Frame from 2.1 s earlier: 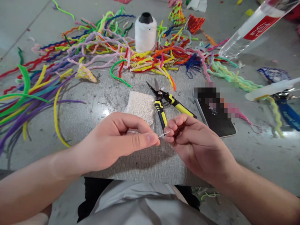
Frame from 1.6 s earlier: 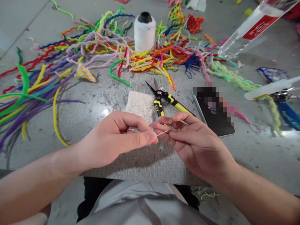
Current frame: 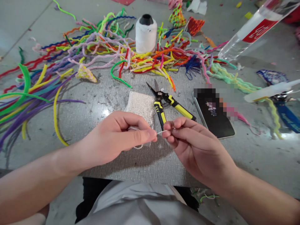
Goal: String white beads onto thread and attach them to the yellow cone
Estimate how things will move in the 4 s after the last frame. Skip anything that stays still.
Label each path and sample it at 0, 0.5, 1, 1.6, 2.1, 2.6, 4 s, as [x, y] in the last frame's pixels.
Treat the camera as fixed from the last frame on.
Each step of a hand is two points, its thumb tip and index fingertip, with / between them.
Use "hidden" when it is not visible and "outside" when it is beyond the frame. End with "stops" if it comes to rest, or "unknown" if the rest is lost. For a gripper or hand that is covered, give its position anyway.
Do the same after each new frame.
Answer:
small white bead: [173, 128] hidden hidden [172, 128] [169, 127] [166, 127] [169, 129]
right hand: [169, 128]/[178, 128] [174, 127]/[174, 122] [170, 121]/[173, 126] [171, 127]/[168, 127] [169, 127]/[174, 126] [164, 128]/[165, 126] [165, 126]/[171, 138]

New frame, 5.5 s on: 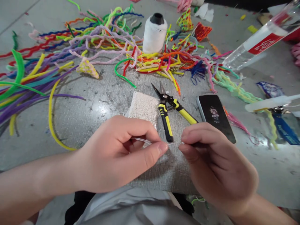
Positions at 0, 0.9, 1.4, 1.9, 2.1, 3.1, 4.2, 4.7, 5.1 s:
white thread: [171, 144] [171, 144] [170, 146] [169, 144] [169, 144] [169, 146] [170, 147] [170, 149] [169, 151]
left hand: [164, 144]/[154, 159] [162, 144]/[153, 158] [161, 145]/[153, 160] [161, 145]/[153, 160] [161, 147]/[151, 159] [161, 145]/[152, 161] [161, 146]/[152, 161] [162, 148]/[153, 163] [166, 151]/[155, 163]
right hand: [178, 143]/[182, 144] [178, 143]/[181, 145] [177, 144]/[181, 146] [178, 144]/[180, 145] [179, 143]/[182, 145] [178, 145]/[179, 145] [176, 148]/[178, 149] [174, 149]/[177, 151] [174, 151]/[174, 154]

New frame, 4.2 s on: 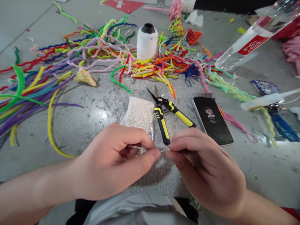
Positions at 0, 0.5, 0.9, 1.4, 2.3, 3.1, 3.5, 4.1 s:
white thread: [164, 151] [164, 152] [163, 155] [151, 148] [175, 162] [266, 122] [272, 120] [158, 148]
left hand: [155, 150]/[147, 166] [157, 152]/[148, 167] [160, 155]/[151, 167] [170, 168]/[161, 170] [164, 158]/[158, 161] [155, 141]/[150, 139] [155, 139]/[152, 130] [177, 164]/[163, 155]
right hand: [170, 151]/[170, 152] [169, 153]/[169, 154] [169, 154]/[167, 157] [170, 163]/[161, 169] [193, 160]/[192, 167] unknown

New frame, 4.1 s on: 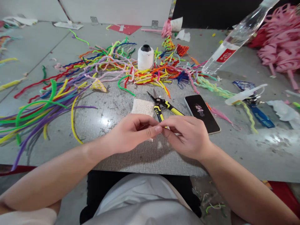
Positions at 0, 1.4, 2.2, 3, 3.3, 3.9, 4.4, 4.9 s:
small white bead: hidden hidden hidden [172, 120] [165, 122] [164, 122] [163, 124] [161, 125]
left hand: [169, 134]/[161, 135] [159, 132]/[154, 139] [165, 133]/[157, 137] [159, 132]/[156, 140] [158, 132]/[154, 142] [159, 132]/[153, 141] [159, 133]/[152, 142] [160, 134]/[150, 142]
right hand: [160, 128]/[159, 132] [185, 111]/[148, 118] [160, 132]/[157, 132] [170, 120]/[171, 122] [165, 122]/[165, 124] [163, 120]/[162, 126] [163, 120]/[160, 127] [160, 123]/[159, 129]

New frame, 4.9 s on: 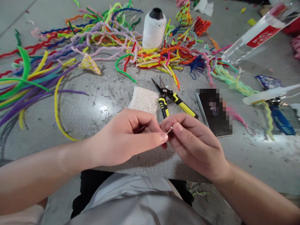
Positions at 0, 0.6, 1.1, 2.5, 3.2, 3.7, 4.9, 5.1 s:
white thread: [168, 132] [169, 131] [169, 131] [150, 130] [182, 132] [184, 117] [169, 122] [173, 138]
left hand: [167, 138]/[152, 148] [168, 139]/[152, 149] [170, 137]/[155, 149] [169, 140]/[166, 146] [164, 132]/[160, 135] [150, 114]/[148, 121] [149, 112]/[172, 107] unknown
right hand: [170, 124]/[167, 132] [171, 124]/[168, 131] [170, 124]/[167, 132] [169, 137]/[167, 144] [211, 122]/[209, 136] unknown

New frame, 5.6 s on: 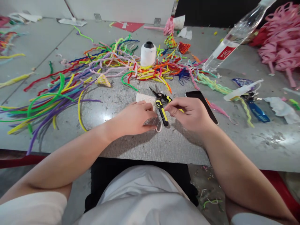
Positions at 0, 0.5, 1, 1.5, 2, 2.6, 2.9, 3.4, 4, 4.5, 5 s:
white thread: [159, 124] [159, 124] [158, 122] [158, 124] [164, 119] [169, 112] [169, 108] [163, 114] [158, 121] [172, 118] [167, 120]
left hand: [154, 127]/[155, 118] [153, 120]/[151, 122] [152, 112]/[154, 113] [159, 112]/[160, 107] [162, 121]/[163, 121] [162, 120]/[159, 121] [163, 119]/[159, 122] [165, 115]/[162, 120] [149, 121]/[154, 115] [151, 121]/[152, 118] [152, 116]/[151, 119]
right hand: [164, 108]/[165, 113] [167, 108]/[168, 114] [167, 108]/[168, 114] [158, 119]/[158, 125] [170, 111]/[164, 113] [175, 103]/[173, 108] [181, 96]/[179, 103] [171, 106]/[172, 113] [165, 111]/[168, 116] [181, 103]/[179, 111] [179, 102]/[179, 111]

